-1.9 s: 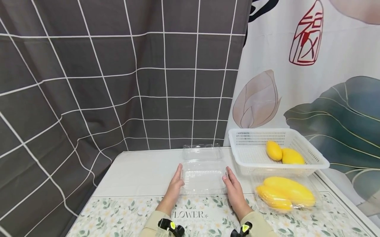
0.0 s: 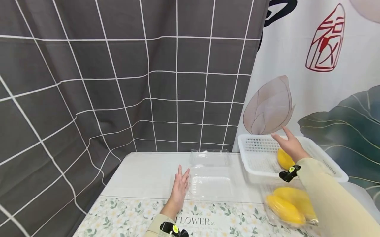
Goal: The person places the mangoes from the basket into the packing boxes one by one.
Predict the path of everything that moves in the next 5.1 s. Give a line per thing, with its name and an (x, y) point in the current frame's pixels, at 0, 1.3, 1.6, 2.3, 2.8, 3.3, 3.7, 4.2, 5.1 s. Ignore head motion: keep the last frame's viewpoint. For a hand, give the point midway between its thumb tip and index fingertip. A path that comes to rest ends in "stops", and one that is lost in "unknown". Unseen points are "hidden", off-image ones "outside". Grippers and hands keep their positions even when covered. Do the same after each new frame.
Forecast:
small yellow mango: (284, 159) (280, 162) (278, 162) (275, 167) (274, 165) (270, 160) (267, 156) (246, 153) (208, 179)
right hand: (283, 130) (282, 164) (282, 164) (275, 168) (274, 169) unknown

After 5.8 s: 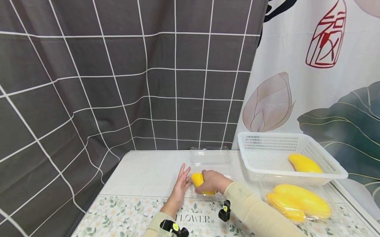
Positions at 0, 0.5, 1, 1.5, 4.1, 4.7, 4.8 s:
large yellow mango: (305, 165) (305, 165) (305, 165) (305, 165) (291, 161) (268, 147) (263, 146)
right hand: (201, 184) (200, 185) (213, 165) (254, 146) (294, 164) (269, 146) (263, 145)

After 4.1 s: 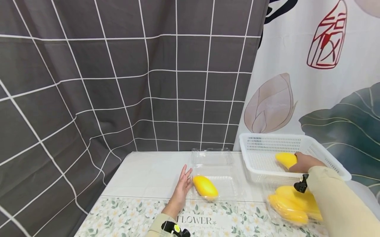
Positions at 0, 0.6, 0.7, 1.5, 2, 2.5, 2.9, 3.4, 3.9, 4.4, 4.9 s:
large yellow mango: (293, 162) (270, 148) (265, 147) (228, 154) (220, 171) (218, 177) (220, 179) (221, 183) (221, 183) (221, 183) (218, 185)
right hand: (296, 165) (270, 147) (265, 146) (229, 153) (221, 170) (217, 176) (218, 179) (219, 182) (221, 165) (237, 167) (233, 169)

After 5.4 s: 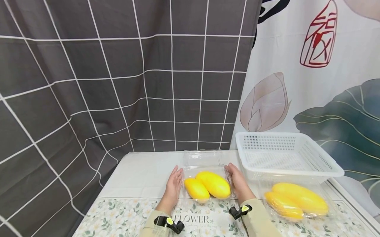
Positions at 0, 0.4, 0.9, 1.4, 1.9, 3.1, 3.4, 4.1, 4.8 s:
clear plastic clamshell box: (206, 176) (205, 176) (204, 173) (204, 172) (203, 172) (204, 178) (205, 181) (202, 173) (200, 170)
small yellow mango: (197, 190) (197, 190) (195, 191) (195, 191) (195, 191) (195, 191) (195, 191) (193, 180) (191, 175)
large yellow mango: (214, 185) (214, 185) (212, 186) (212, 186) (212, 186) (212, 186) (212, 186) (208, 175) (206, 171)
left hand: (179, 170) (180, 167) (178, 167) (176, 165) (175, 161) (178, 162) (184, 169) stops
right hand: (232, 165) (232, 165) (229, 165) (229, 160) (230, 159) (230, 159) (228, 165) (223, 166) (222, 170)

